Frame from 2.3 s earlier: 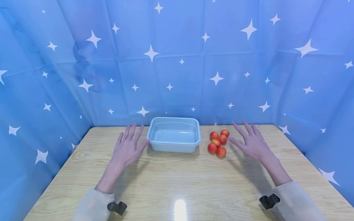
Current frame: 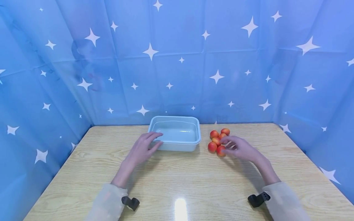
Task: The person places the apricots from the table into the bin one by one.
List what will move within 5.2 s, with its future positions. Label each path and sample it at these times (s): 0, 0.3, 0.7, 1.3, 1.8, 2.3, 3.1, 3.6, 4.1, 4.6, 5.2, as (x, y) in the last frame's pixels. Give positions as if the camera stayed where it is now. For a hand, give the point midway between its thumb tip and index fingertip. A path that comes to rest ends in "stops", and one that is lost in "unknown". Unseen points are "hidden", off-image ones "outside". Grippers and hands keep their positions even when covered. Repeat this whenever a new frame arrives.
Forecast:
red-orange apricot: (221, 151) (221, 151) (221, 152) (223, 151) (222, 147) (217, 142) (207, 134) (198, 131) (191, 132) (189, 133) (179, 134)
right hand: (225, 149) (225, 151) (224, 153) (226, 152) (224, 148) (221, 142) (210, 134) (202, 131) (195, 133) stops

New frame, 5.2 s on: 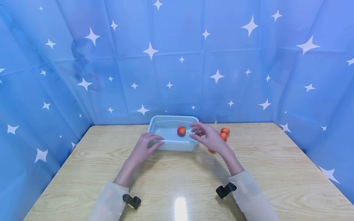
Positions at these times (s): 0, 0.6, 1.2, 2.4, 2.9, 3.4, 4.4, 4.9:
right hand: (194, 132) (200, 129) (207, 125) (220, 122) (224, 124) (226, 128) (226, 137) (226, 138)

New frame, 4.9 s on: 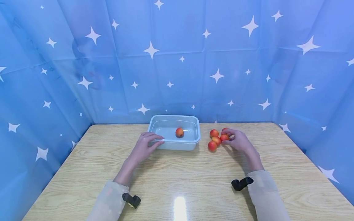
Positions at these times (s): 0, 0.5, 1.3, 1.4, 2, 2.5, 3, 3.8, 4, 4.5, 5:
red-orange apricot: (225, 138) (225, 136) (221, 129) (220, 129) (214, 126) (206, 126) (200, 127) (193, 130) (192, 130) (176, 139) hidden
right hand: (226, 137) (227, 136) (224, 129) (223, 128) (218, 126) (209, 126) (203, 128) (196, 131) (195, 131) (195, 131) (199, 128)

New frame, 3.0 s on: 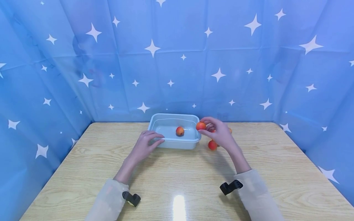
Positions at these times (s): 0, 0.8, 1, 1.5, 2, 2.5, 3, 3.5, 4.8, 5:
red-orange apricot: (201, 126) (194, 129) (193, 129) (177, 138) hidden hidden hidden hidden hidden hidden
right hand: (204, 127) (197, 130) (196, 131) (196, 130) (199, 127) (205, 123) (211, 120) (218, 118) (230, 123) (230, 125)

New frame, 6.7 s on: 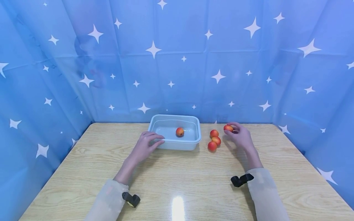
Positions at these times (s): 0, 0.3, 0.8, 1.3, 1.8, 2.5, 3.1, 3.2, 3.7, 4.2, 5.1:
red-orange apricot: (228, 129) (226, 125) (221, 122) (213, 122) (206, 123) (177, 136) stops
right hand: (231, 127) (229, 125) (223, 121) (216, 122) (208, 123) (198, 128) (201, 127) (202, 126) (209, 125) (214, 123) (217, 128)

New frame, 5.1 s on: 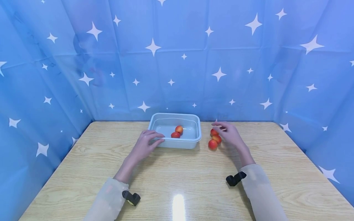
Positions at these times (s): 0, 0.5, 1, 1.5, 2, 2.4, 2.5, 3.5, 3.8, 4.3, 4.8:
red-orange apricot: (214, 133) (215, 132) (219, 132) (221, 133) (222, 131) (222, 127) (221, 125) (210, 121) (206, 122) (199, 125) (189, 130)
right hand: (218, 126) (219, 129) (223, 130) (224, 133) (225, 131) (225, 126) (224, 125) (213, 121) (209, 122) (202, 125) (197, 127)

